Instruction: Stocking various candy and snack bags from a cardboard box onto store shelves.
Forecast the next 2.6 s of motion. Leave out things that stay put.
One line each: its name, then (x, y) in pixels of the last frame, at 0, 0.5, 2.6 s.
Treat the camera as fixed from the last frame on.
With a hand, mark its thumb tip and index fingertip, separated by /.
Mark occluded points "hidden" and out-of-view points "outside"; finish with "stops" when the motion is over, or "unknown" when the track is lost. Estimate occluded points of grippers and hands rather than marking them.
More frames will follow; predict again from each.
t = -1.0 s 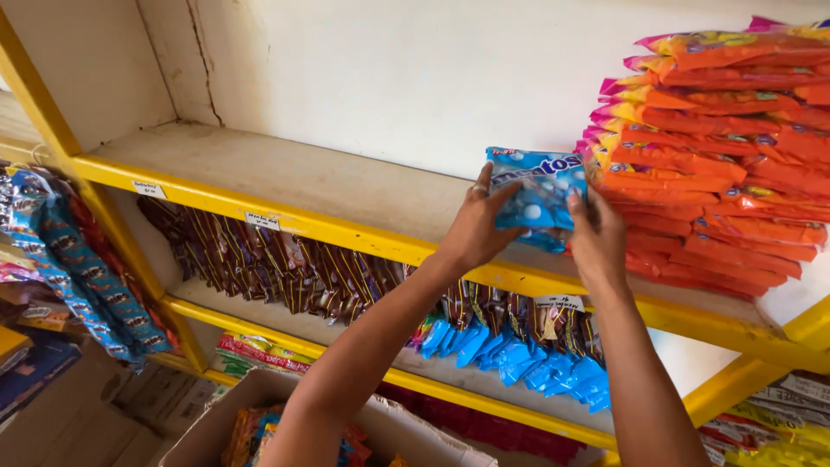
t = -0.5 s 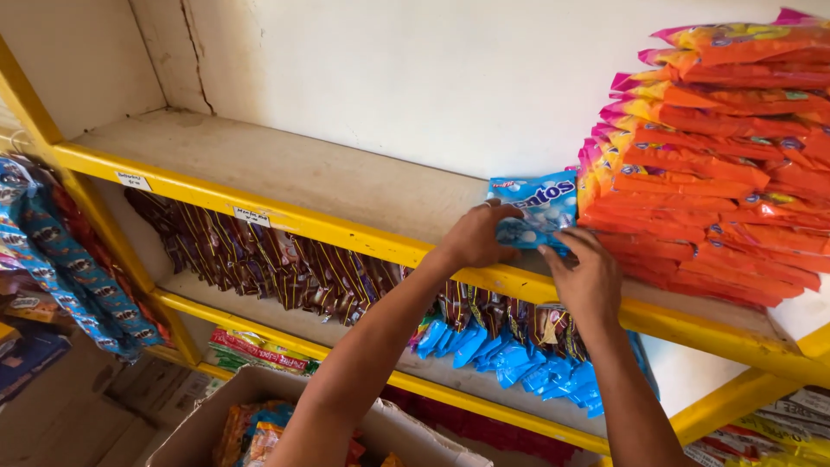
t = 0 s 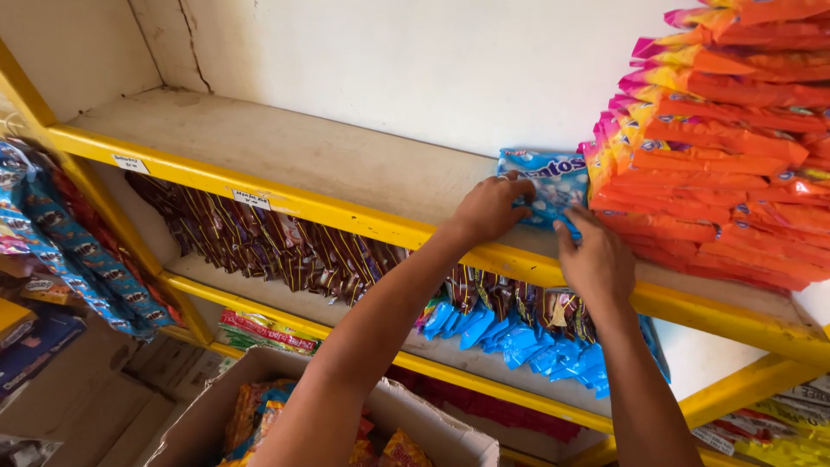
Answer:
left hand: (528, 216)/(530, 199) (554, 224)/(547, 184) (467, 299)/(477, 280)

